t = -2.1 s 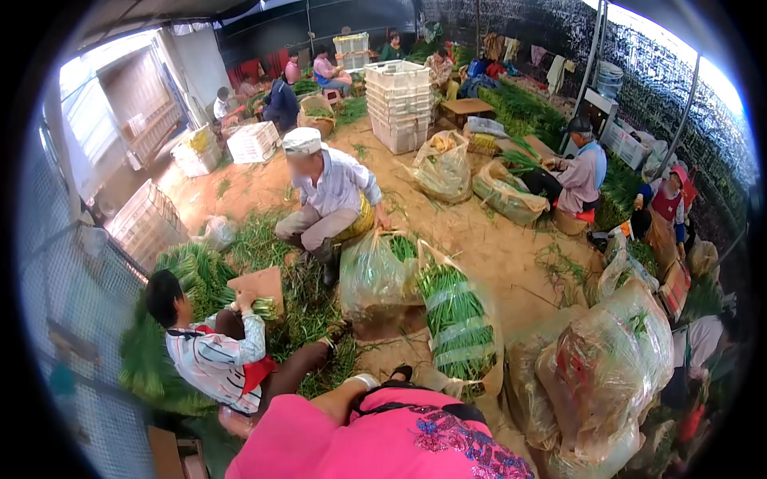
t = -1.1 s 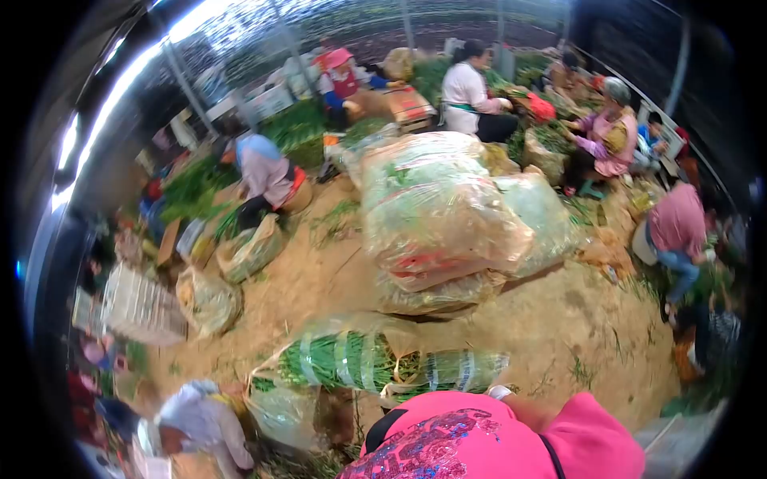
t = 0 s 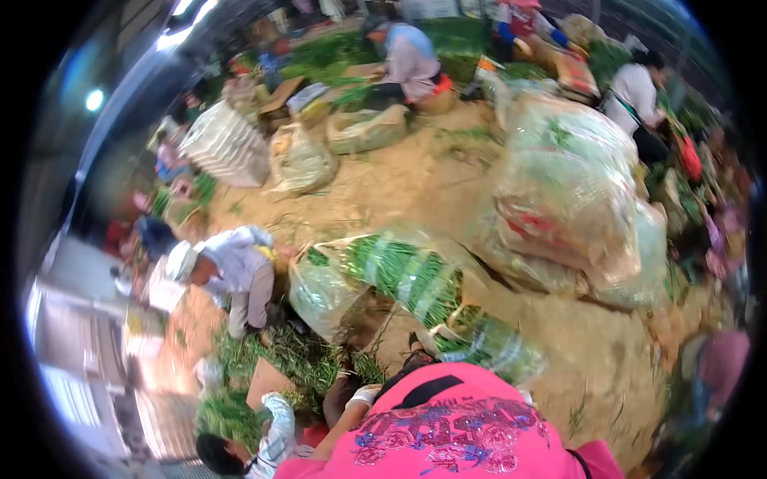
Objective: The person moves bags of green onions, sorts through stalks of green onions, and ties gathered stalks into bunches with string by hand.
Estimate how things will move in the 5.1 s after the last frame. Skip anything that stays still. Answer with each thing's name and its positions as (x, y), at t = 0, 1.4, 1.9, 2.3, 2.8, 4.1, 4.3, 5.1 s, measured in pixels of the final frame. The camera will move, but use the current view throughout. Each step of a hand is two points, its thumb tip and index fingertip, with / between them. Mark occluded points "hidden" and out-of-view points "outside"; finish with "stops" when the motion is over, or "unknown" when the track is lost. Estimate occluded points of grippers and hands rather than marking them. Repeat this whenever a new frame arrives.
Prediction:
right hand: (508, 389)/(509, 390) (504, 391)/(501, 391) (505, 386)/(504, 387) (511, 381)/(513, 384) (512, 383)/(509, 387) (515, 386)/(511, 390) (516, 388)/(512, 392) (524, 409)/(521, 409)

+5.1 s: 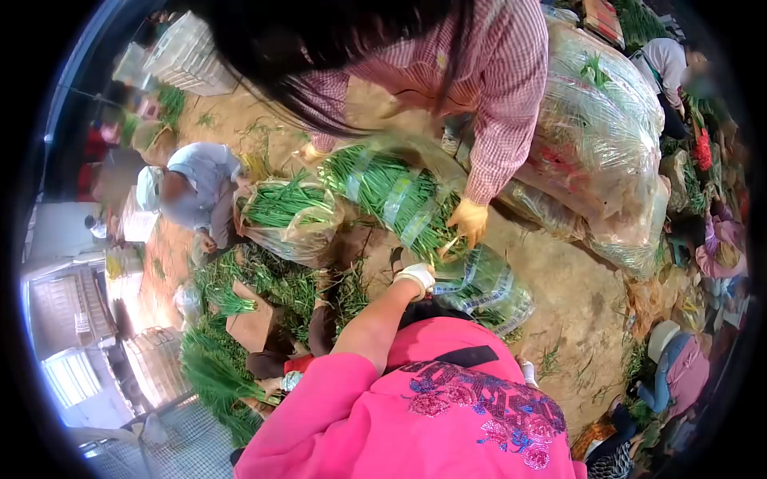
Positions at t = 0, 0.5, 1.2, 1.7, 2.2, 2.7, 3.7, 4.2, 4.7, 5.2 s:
large clear-taped plastic bag of green onions: (393, 194) (393, 194) (393, 194) (393, 194) (393, 194) (413, 166) (397, 170) (392, 178) (393, 179) (393, 195)
left hand: (431, 284)/(430, 276) (430, 292)/(421, 290) (431, 296)/(421, 300) (435, 282)/(432, 274) (475, 290)/(476, 281) (489, 228)/(488, 207) (422, 230)/(417, 232) (415, 230)/(413, 230) (402, 246)/(396, 245) (466, 307)/(465, 305)
right hand: (510, 358)/(506, 356) (515, 346)/(509, 350) (515, 351)/(511, 355) (514, 342)/(507, 348) (501, 311)/(488, 318) (478, 291)/(470, 292) (461, 325)/(458, 327) (466, 308)/(459, 310) (491, 337)/(487, 344) (472, 290)/(459, 294)

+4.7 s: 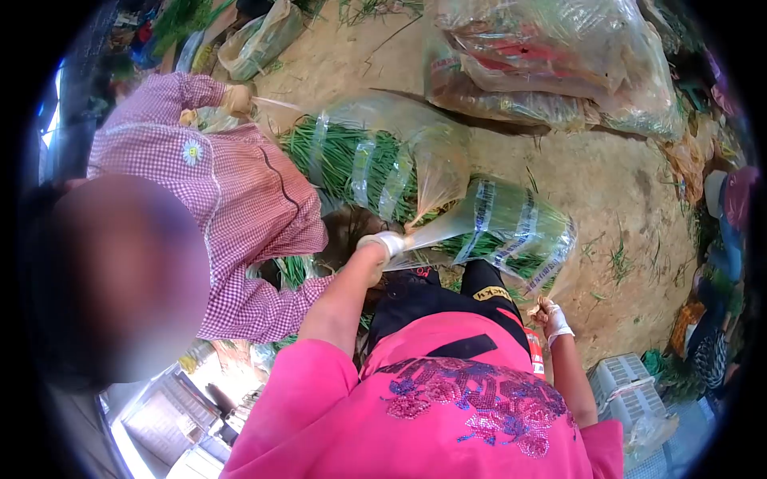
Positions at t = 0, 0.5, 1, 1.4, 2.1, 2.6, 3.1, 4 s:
large clear-taped plastic bag of green onions: (374, 162) (382, 177) (380, 170) (366, 165) (318, 160) (294, 160) (243, 170) (210, 163)
smaller bag of green onions with blue-printed tape: (509, 231) (503, 214) (504, 218) (497, 234) (484, 228) (449, 226) (408, 189) (326, 119)
left hand: (406, 243)/(401, 243) (504, 271)/(502, 267) (430, 239)/(424, 235) (417, 221)/(410, 232) (294, 236)/(289, 249) (255, 241)/(253, 252) (216, 229)/(218, 236) (180, 171)/(185, 180)
right hand: (542, 293)/(540, 303) (503, 248)/(492, 256) (511, 267)/(513, 273) (520, 276)/(518, 279) (522, 271)/(519, 273) (485, 276)/(480, 280) (461, 255)/(449, 258) (355, 132)/(346, 137)

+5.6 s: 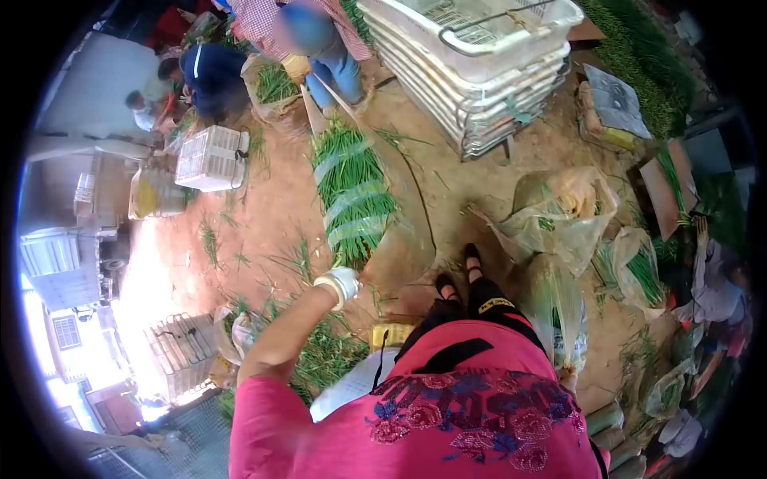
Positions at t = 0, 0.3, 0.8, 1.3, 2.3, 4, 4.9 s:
large clear-taped plastic bag of green onions: (369, 201) (352, 139) (333, 64) (333, 29) outside outside outside
smaller bag of green onions with blue-printed tape: (555, 317) (516, 262) (466, 236) (420, 179) (356, 95) (350, 90) (308, 18)
left hand: (361, 282)/(355, 282) (341, 205)/(334, 207) (316, 104)/(312, 107) (299, 66)/(302, 66) outside (315, 76)/(317, 79) (277, 16)/(275, 21)
right hand: (569, 359)/(560, 354) (537, 330)/(530, 326) (457, 307)/(452, 301) (416, 216)/(413, 215) (331, 109)/(331, 107) (321, 132)/(323, 133) (304, 51)/(299, 51)

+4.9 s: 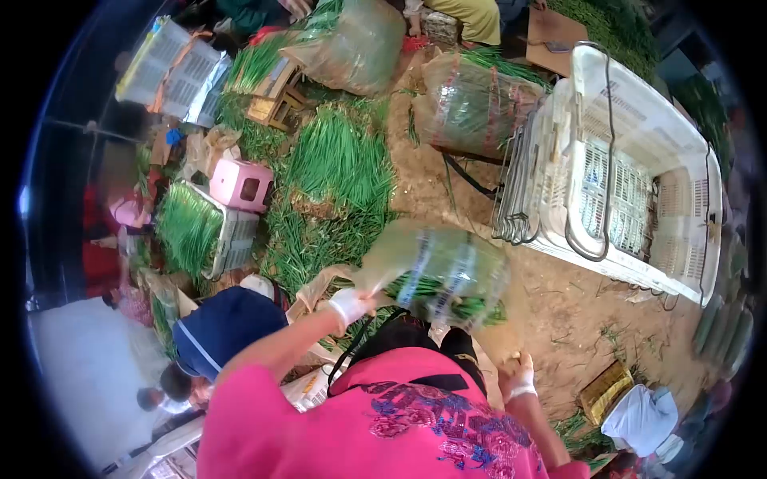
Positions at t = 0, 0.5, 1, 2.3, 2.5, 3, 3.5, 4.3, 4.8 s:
smaller bag of green onions with blue-printed tape: (441, 275) (329, 218) (334, 193) (334, 192) (339, 180) (359, 76) (359, 42) outside outside
left hand: (373, 305)/(370, 311) (284, 263)/(291, 266) (305, 248)/(310, 254) (299, 253)/(301, 259) (289, 244)/(291, 253) (328, 222)/(336, 232) (301, 156)/(308, 164) (341, 1)/(337, 8) outside
right hand: (522, 348)/(517, 354) (392, 170)/(386, 180) (381, 151)/(380, 153) (387, 181)/(389, 187) (404, 168)/(401, 165) (406, 23)/(424, 35) (420, 9)/(433, 22) (496, 7)/(499, 13) outside

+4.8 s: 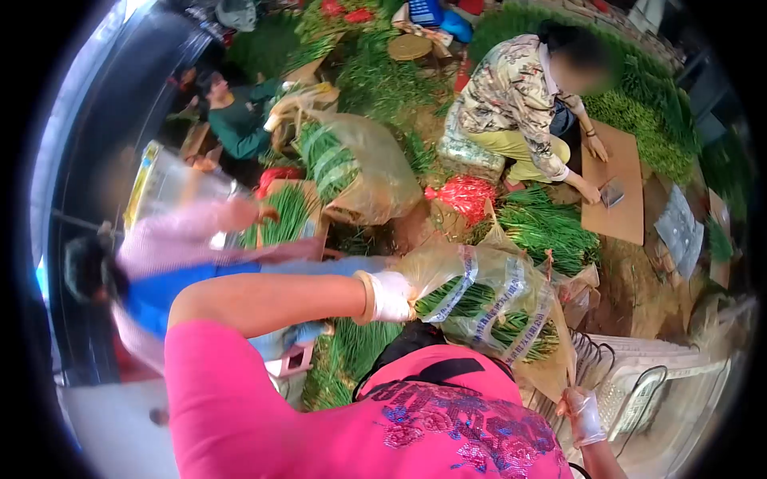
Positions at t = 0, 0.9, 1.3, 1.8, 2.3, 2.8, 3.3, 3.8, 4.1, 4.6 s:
smaller bag of green onions with blue-printed tape: (489, 305) (383, 135) (328, 40) (365, 37) (372, 50) (355, 51) (352, 54) (348, 62) stops
left hand: (409, 312)/(402, 306) (336, 112)/(337, 116) (280, 50)/(278, 56) (305, 49)/(302, 53) (355, 68)/(351, 68) (349, 84)/(348, 85) (388, 43)/(387, 50) (382, 49)/(384, 55) (393, 40)/(396, 45) (389, 30)/(396, 34)
right hand: (568, 391)/(562, 402) (394, 239)/(384, 253) (344, 66)/(338, 77) (381, 37)/(380, 44) (382, 43)/(383, 49) (376, 52)/(374, 56) (378, 38)/(381, 42) (373, 25)/(374, 27) (348, 52)/(336, 57) (354, 53)/(358, 52)

